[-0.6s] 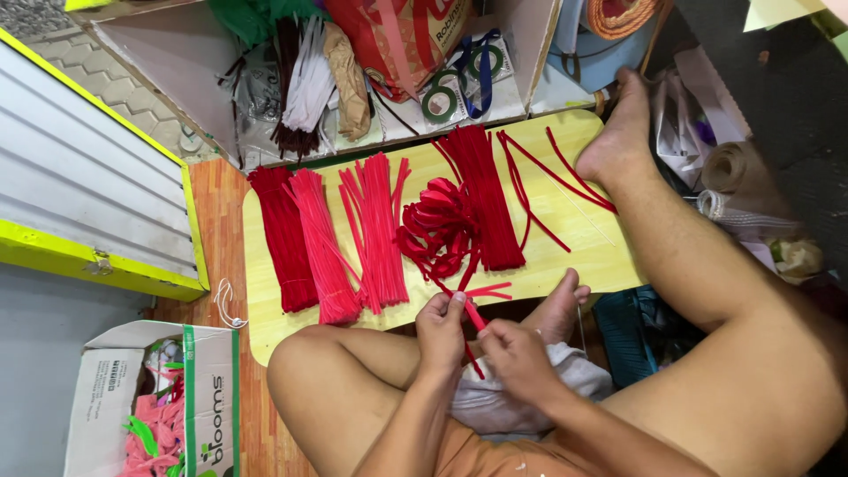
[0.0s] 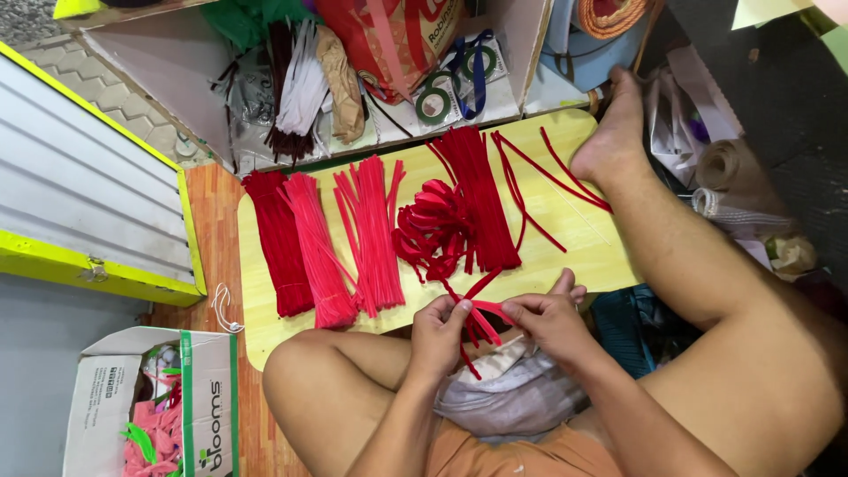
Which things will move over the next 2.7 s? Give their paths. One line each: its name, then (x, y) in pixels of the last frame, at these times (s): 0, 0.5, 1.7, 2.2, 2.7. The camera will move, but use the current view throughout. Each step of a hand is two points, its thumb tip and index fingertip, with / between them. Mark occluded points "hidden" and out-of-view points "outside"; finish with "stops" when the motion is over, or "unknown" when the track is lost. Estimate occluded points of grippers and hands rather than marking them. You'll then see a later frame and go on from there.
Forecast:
red and pink pipe cleaner bunch with twisted stem: (473, 311) (471, 312) (486, 327) stops
left hand: (467, 302)/(469, 313) (467, 304)/(462, 324) (485, 322)/(479, 334) (487, 326)/(481, 336) (491, 327)/(481, 340)

